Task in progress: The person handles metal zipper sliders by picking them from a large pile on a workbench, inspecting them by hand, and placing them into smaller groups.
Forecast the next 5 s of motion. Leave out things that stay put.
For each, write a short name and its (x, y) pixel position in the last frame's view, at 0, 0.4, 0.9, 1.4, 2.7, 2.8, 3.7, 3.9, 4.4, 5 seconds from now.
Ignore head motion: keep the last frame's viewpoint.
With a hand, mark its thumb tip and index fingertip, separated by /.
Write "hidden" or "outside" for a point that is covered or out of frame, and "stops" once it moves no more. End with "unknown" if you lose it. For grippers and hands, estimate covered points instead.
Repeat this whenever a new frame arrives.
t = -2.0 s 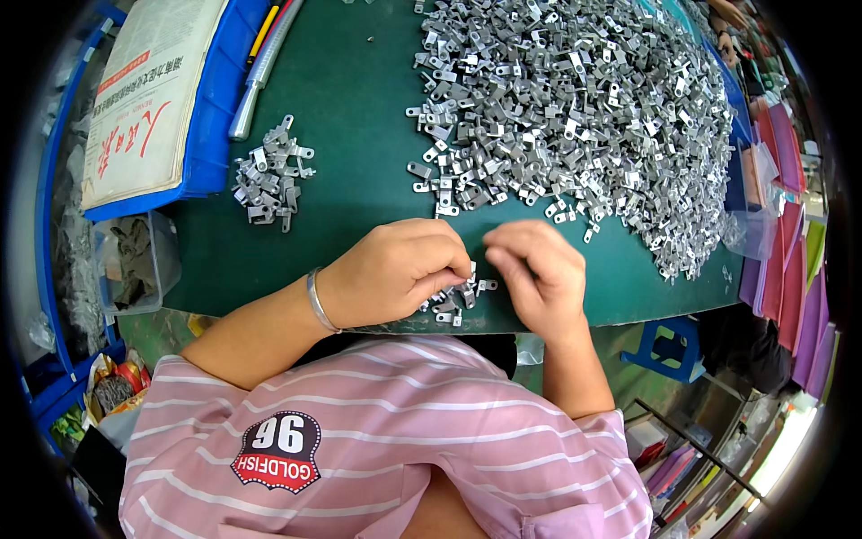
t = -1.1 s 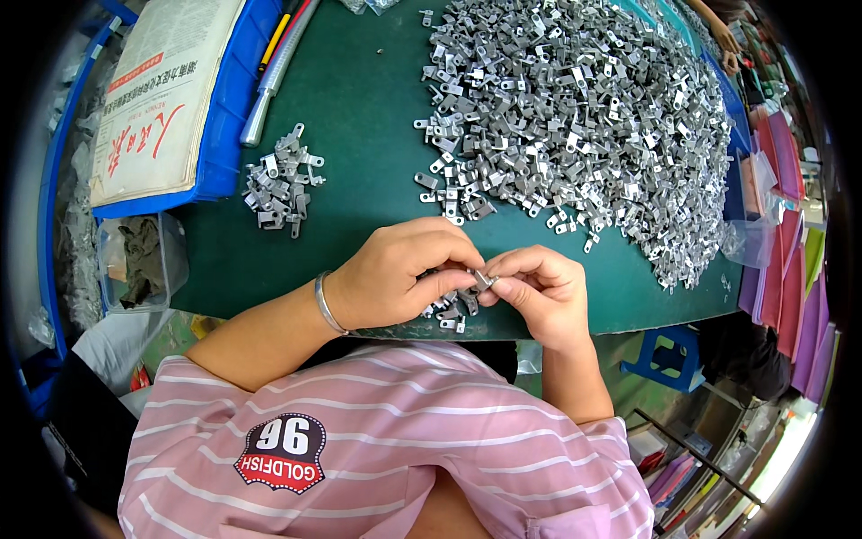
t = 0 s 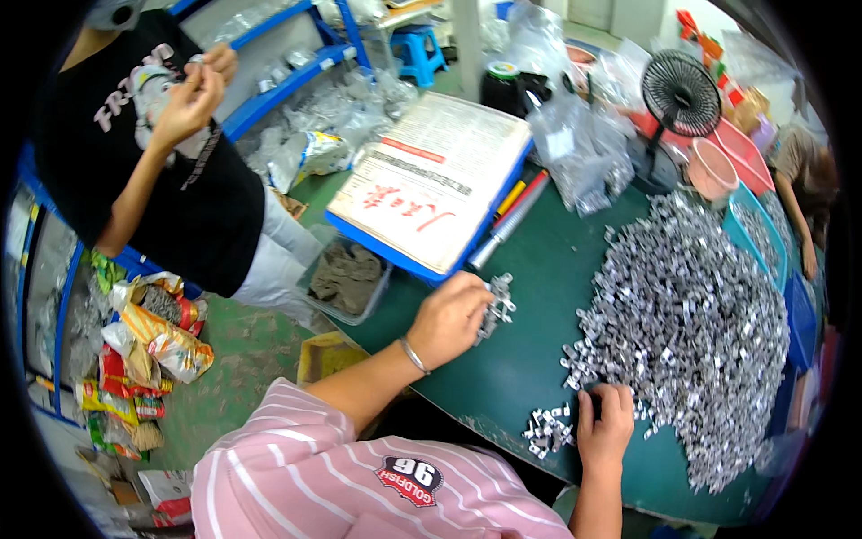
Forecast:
silver metal ring: hidden (227, 146) (227, 146) (227, 146) (442, 271) (441, 272) (508, 398) (514, 402) (553, 369) (539, 364)
silver metal ring: hidden hidden hidden hidden hidden hidden (484, 316) (484, 316) (480, 323) (488, 341)
left hand: (484, 304)/(489, 298) (487, 307)/(497, 299) (496, 314)/(503, 309) (503, 320)/(511, 314) (440, 293)/(434, 267) (440, 297)/(433, 270) (511, 419)/(514, 388) (511, 421)/(516, 387) (481, 337)/(479, 306) (491, 359)/(477, 335)
right hand: (586, 397)/(597, 395) (594, 403)/(599, 399) (598, 402)/(600, 398) (594, 400)/(598, 394) (593, 401)/(597, 393) (593, 400)/(598, 393) (508, 412)/(524, 397) (528, 400)/(530, 391) (557, 365)/(549, 350) (563, 357)/(546, 344)

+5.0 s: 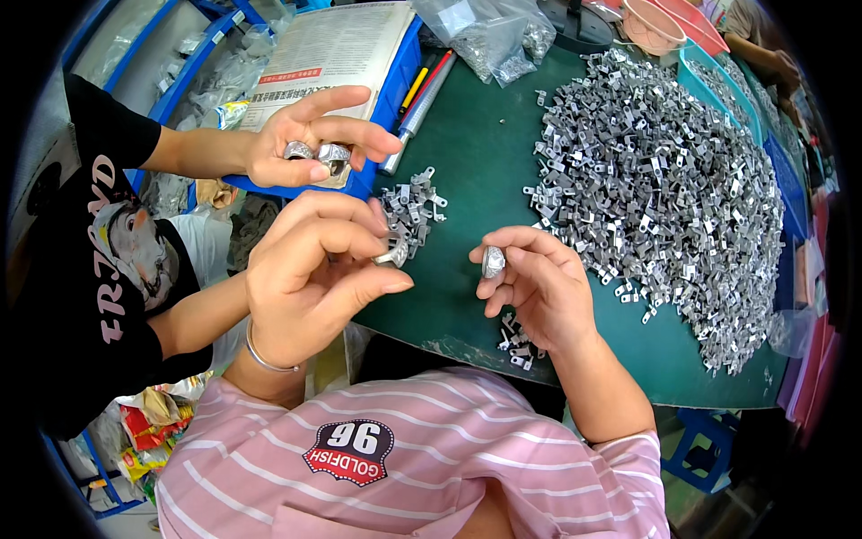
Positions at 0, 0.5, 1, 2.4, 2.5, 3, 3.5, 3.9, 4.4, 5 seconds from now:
silver metal ring: (493, 261) (490, 263) (504, 262) (489, 259) (490, 259) (490, 259) hidden hidden hidden (509, 277)
silver metal ring: (393, 253) (438, 260) (459, 269) (476, 258) (477, 258) (474, 255) (478, 269) (472, 277) (472, 284) (453, 267)
silver metal ring: hidden hidden (426, 214) (426, 214) (426, 214) (426, 214) (426, 214) (441, 230) (494, 227) hidden
left hand: (407, 273)/(376, 250) (446, 283)/(448, 244) (461, 289)/(465, 251) (465, 271)/(465, 262) (465, 270)/(464, 260) (469, 271)/(474, 239) (461, 274)/(479, 254) (457, 278)/(476, 262) (458, 284)/(473, 270) (434, 274)/(448, 264)
right hand: (512, 248)/(487, 237) (505, 252)/(485, 242) (493, 286)/(549, 226) (483, 274)/(485, 244) (483, 274)/(484, 244) (482, 273)/(482, 243) (501, 251)/(497, 224) (453, 247)/(452, 226) (507, 238)/(505, 207) (450, 290)/(453, 253)

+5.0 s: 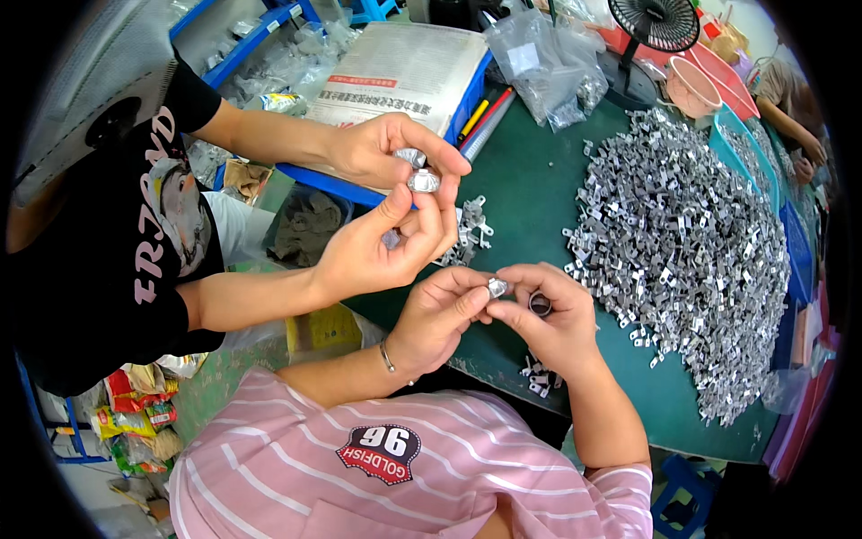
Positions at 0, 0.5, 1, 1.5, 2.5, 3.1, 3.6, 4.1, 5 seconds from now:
silver metal ring: (540, 305) (544, 300) (540, 297) (535, 303) (501, 221) hidden hidden hidden hidden
silver metal ring: (497, 287) (499, 290) (500, 275) (492, 277) (482, 301) (483, 302) (483, 303) (471, 303) (495, 272)
silver metal ring: (424, 181) (424, 181) (424, 181) (424, 181) (456, 207) (455, 201) (460, 196) (577, 151) hidden
silver metal ring: (409, 159) (409, 159) (409, 159) (409, 159) (409, 159) (409, 159) (447, 176) (577, 141) hidden
left hand: (477, 291)/(491, 284) (482, 300)/(489, 291) (488, 295)/(489, 281) (489, 287)/(497, 259) (483, 308)/(489, 287) (482, 308)/(489, 289) (480, 311)/(490, 291) (469, 308)/(477, 291) (470, 259)/(490, 256)
right hand: (491, 307)/(499, 275) (495, 305)/(501, 273) (498, 296)/(503, 280) (499, 294)/(500, 282) (468, 209)/(475, 191) (469, 200)/(468, 178) (468, 192)/(463, 173) (581, 150)/(576, 148) (636, 230)/(627, 207)

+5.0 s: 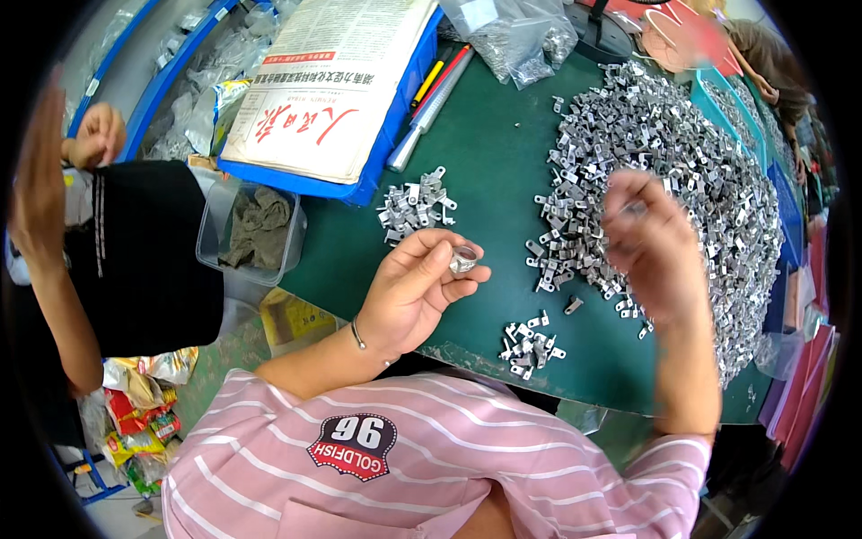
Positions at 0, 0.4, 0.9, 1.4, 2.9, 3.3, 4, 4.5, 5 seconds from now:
silver metal ring: (462, 259) (465, 271) (480, 287) (475, 287) (451, 265) hidden hidden hidden hidden
silver metal ring: hidden hidden hidden hidden hidden hidden (529, 232) (514, 247) (513, 244)
silver metal ring: hidden hidden hidden hidden (533, 254) (518, 264) (498, 243) stops
left hand: (433, 246)/(455, 240) (441, 261)/(453, 261) (478, 304)/(476, 274) (474, 302)/(470, 269) (451, 265)/(465, 244) (510, 279)/(516, 243) (495, 257)/(493, 227) stops
right hand: (624, 203)/(611, 176) (476, 287)/(477, 260) (486, 283)/(479, 269) (485, 282)/(480, 259) (533, 248)/(494, 262) (518, 255)/(490, 270) (526, 240)/(523, 219) (501, 269)/(502, 248) (499, 267)/(499, 248)

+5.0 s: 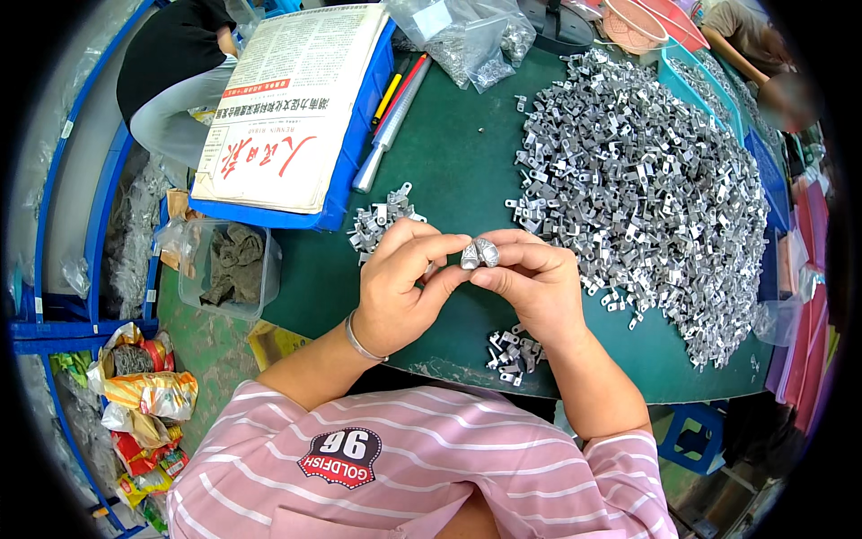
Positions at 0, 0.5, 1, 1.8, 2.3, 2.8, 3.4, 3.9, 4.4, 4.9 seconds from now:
silver metal ring: hidden (429, 238) (506, 279) hidden hidden hidden hidden hidden hidden hidden
silver metal ring: (486, 252) (504, 236) hidden hidden hidden hidden hidden hidden hidden hidden
silver metal ring: (470, 256) (488, 242) hidden hidden hidden hidden hidden hidden hidden hidden
small metal zipper piece: hidden hidden hidden (556, 306) (556, 306) (556, 306) (556, 306) (556, 306) (540, 331) (533, 343)
left hand: (464, 267)/(465, 240) (454, 254)/(451, 214) (499, 273)/(519, 213) (486, 217)/(489, 193) (443, 215)/(449, 208) (438, 217)/(445, 211) (420, 198)/(435, 194) (450, 218)/(455, 211) (524, 351)/(539, 320) (518, 347)/(526, 327)
right hand: (473, 278)/(470, 259) (494, 244)/(482, 241) (527, 220)/(497, 240) (574, 167)/(553, 176) (551, 164)/(536, 169) (744, 101)/(727, 97) unknown

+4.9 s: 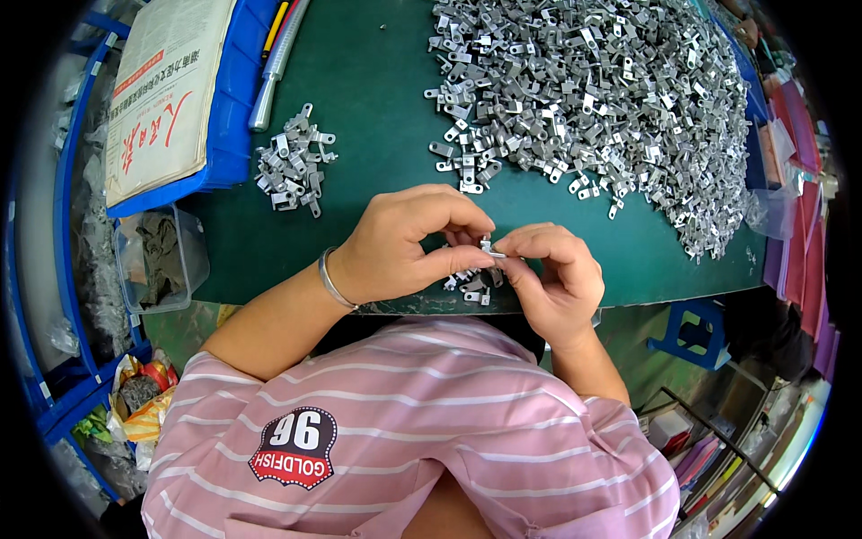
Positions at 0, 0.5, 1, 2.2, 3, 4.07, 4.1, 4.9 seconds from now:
small metal zipper piece: hidden (466, 181) (465, 193) (488, 244) hidden hidden hidden hidden
small metal zipper piece: hidden hidden hidden hidden (472, 181) (464, 226) (464, 227) hidden
small metal zipper piece: hidden hidden hidden hidden (496, 178) (533, 221) (532, 222) hidden
small pile of metal zipper pieces: (473, 279) (473, 279) (473, 279) (473, 279) (473, 279) (473, 279) (473, 279) (470, 246)
left hand: (477, 261)/(480, 235) (461, 247)/(463, 241) (450, 213)/(457, 190) (464, 258)/(472, 254) (462, 191)/(464, 180) (447, 233)/(458, 216) (447, 236)/(460, 219) (447, 281)/(468, 207)
right hand: (499, 257)/(512, 251) (485, 205)/(482, 192) (488, 198)/(483, 188) (511, 238)/(512, 235) (510, 189)/(512, 176) (552, 218)/(533, 215) (552, 218)/(533, 216) (483, 286)/(488, 233)

